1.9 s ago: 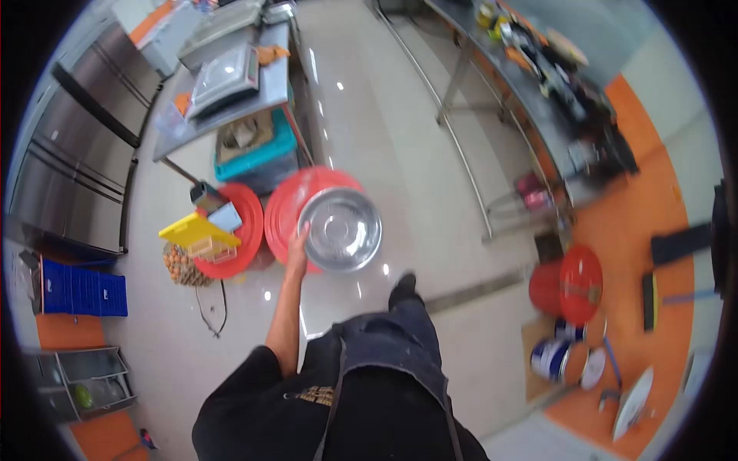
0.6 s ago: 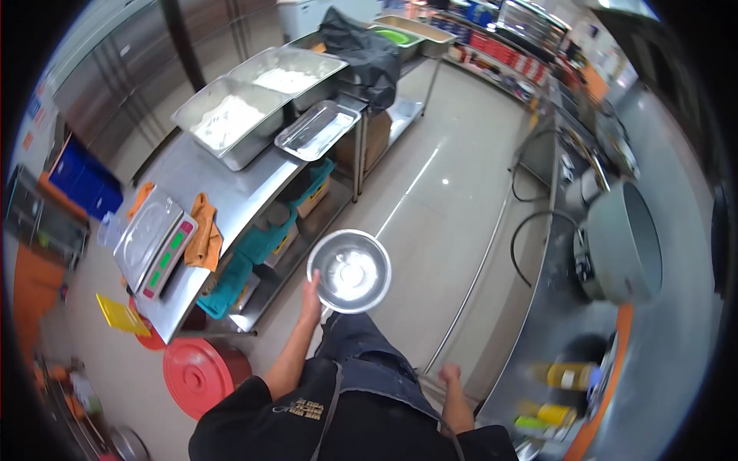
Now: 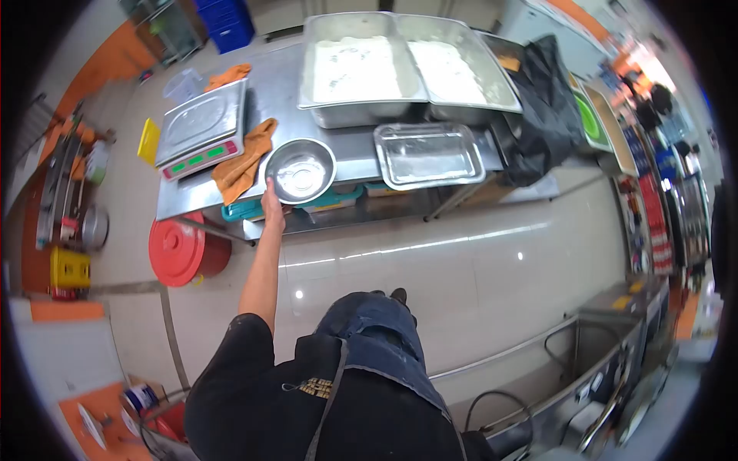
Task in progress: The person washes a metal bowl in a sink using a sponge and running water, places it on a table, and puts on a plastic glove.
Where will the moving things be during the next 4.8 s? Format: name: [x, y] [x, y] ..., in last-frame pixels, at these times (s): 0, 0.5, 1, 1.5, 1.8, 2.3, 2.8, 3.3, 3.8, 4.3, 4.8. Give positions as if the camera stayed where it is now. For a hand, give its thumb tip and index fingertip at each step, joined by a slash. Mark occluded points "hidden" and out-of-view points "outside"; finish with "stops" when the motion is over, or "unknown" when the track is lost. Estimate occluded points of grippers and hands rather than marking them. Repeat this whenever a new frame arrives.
round metal bowl: [300, 172] [280, 168] [299, 143] stops
clear plastic glove: hidden hidden hidden hidden hidden hidden hidden [60, 239] [72, 171] [84, 141] [133, 68]
left hand: [269, 178]/[281, 183] [261, 183]/[271, 187] [225, 301]/[221, 296] [189, 301]/[189, 300] [161, 301]/[160, 301] [126, 332]/[125, 332] [96, 310]/[96, 310] [58, 245]/[60, 241] [71, 164]/[72, 164] [80, 138]/[81, 139] [138, 61]/[138, 61]
right hand: [412, 376]/[411, 379] [424, 260]/[423, 262] [261, 289]/[266, 290] [204, 312]/[212, 311] [185, 312]/[192, 310] [124, 334]/[127, 333] [88, 297]/[87, 298] [57, 227]/[57, 226] [76, 156]/[78, 155] [142, 139]/[145, 144] [148, 115]/[149, 120]

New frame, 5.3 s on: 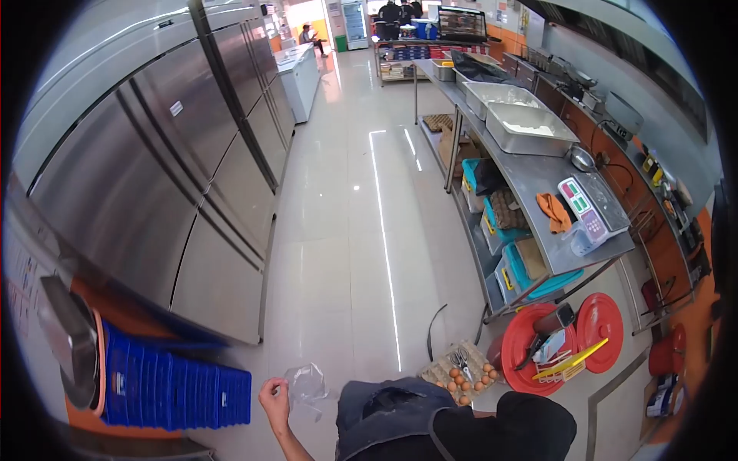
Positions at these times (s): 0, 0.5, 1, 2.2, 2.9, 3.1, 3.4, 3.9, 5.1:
clear plastic glove: [307, 387] [290, 240] [362, 144] [373, 102] [380, 100] [380, 95] [376, 95] [382, 95] [408, 89]
left hand: [284, 382]/[282, 383] [284, 226]/[282, 228] [362, 136]/[361, 139] [374, 100]/[372, 104] [373, 102]/[372, 103] [376, 99]/[375, 101] [376, 95]/[376, 96] [380, 95]/[379, 92] [404, 89]/[403, 88]
right hand: [439, 388]/[443, 388] [421, 327]/[426, 330] [372, 139]/[374, 138] [377, 100]/[376, 104] [386, 97]/[389, 96] [379, 95]/[379, 93] [380, 102]/[378, 101] [381, 104]/[385, 105] [412, 92]/[408, 94]

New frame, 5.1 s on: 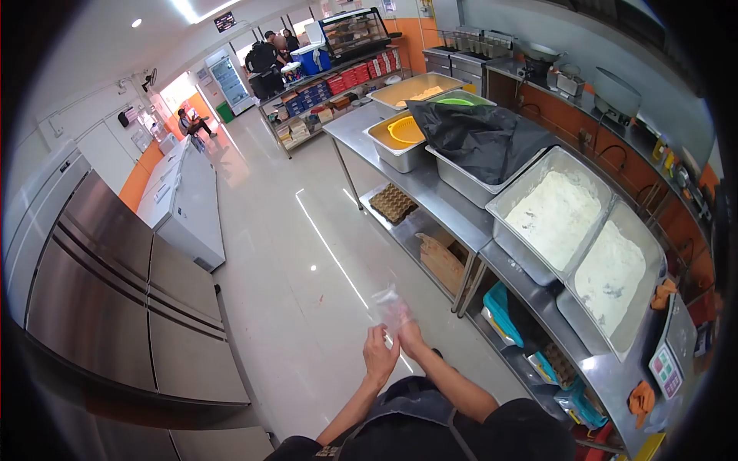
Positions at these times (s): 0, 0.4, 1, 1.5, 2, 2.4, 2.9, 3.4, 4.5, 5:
clear plastic glove: [391, 310] [399, 254] [340, 212] [300, 221] [267, 207] [236, 189] [213, 199] [206, 182] [213, 168] [215, 167]
left hand: [393, 334]/[388, 330] [403, 283]/[401, 283] [343, 236]/[342, 236] [288, 239]/[290, 243] [253, 221]/[257, 222] [226, 197]/[229, 199] [212, 199]/[211, 199] [202, 185]/[201, 186] [208, 172]/[208, 172] [209, 171]/[209, 172]
right hand: [403, 308]/[391, 305] [423, 245]/[403, 246] [356, 201]/[341, 205] [307, 210]/[299, 220] [271, 204]/[272, 206] [237, 192]/[236, 188] [220, 194]/[218, 200] [212, 177]/[210, 184] [218, 163]/[218, 170] [220, 161]/[218, 169]

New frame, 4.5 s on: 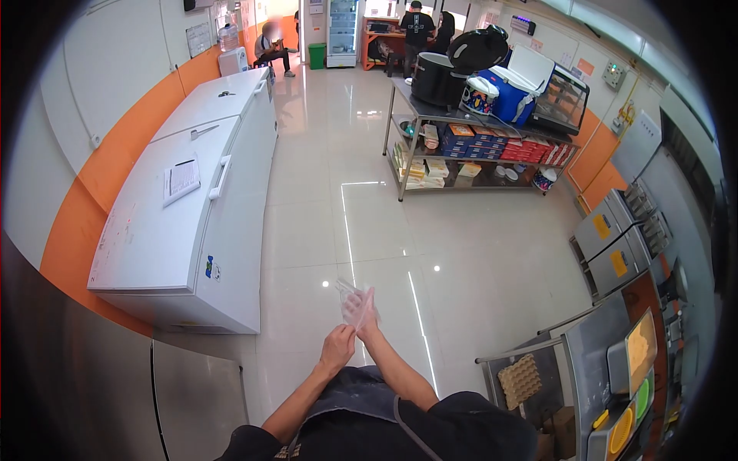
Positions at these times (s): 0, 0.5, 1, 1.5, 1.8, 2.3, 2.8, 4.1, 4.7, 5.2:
clear plastic glove: [359, 308] [363, 306] [366, 306] [367, 307] [365, 303] [355, 301] [352, 301] [343, 299] [336, 307] [333, 308]
left hand: [353, 334]/[352, 332] [356, 333]/[355, 333] [363, 335]/[361, 333] [368, 336]/[367, 334] [369, 333]/[369, 334] [355, 325]/[350, 327] [360, 329]/[359, 331] [360, 316]/[354, 310] [322, 296]/[320, 292] [315, 295]/[315, 292]
right hand: [372, 290]/[353, 290] [379, 287]/[357, 286] [384, 287]/[356, 284] [371, 292]/[359, 287] [364, 286]/[358, 284] [376, 277]/[355, 271] [371, 272]/[342, 271] [365, 271]/[333, 267] [337, 277]/[312, 274] [328, 277]/[304, 277]

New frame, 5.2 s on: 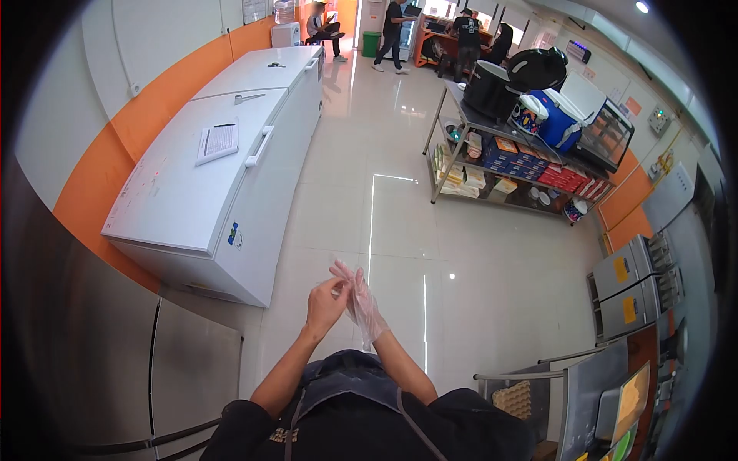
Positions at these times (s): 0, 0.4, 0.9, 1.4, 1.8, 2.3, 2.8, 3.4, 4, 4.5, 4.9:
left hand: [346, 285]/[345, 282] [343, 286]/[339, 289] [350, 305]/[345, 307] [357, 317]/[347, 322] [371, 330]/[362, 329] [369, 332]/[366, 330] [349, 317]/[347, 320] [341, 316]/[341, 323] [336, 324]/[338, 330] [344, 328]/[347, 334] [342, 331]/[344, 337]
right hand: [363, 269]/[336, 265] [351, 274]/[328, 272] [337, 281]/[340, 268] [341, 284]/[348, 272] [349, 284]/[345, 283] [338, 293]/[337, 293] [359, 270]/[336, 271] [365, 270]/[336, 268] [357, 277]/[329, 281] [360, 278]/[333, 282] [363, 278]/[338, 281]

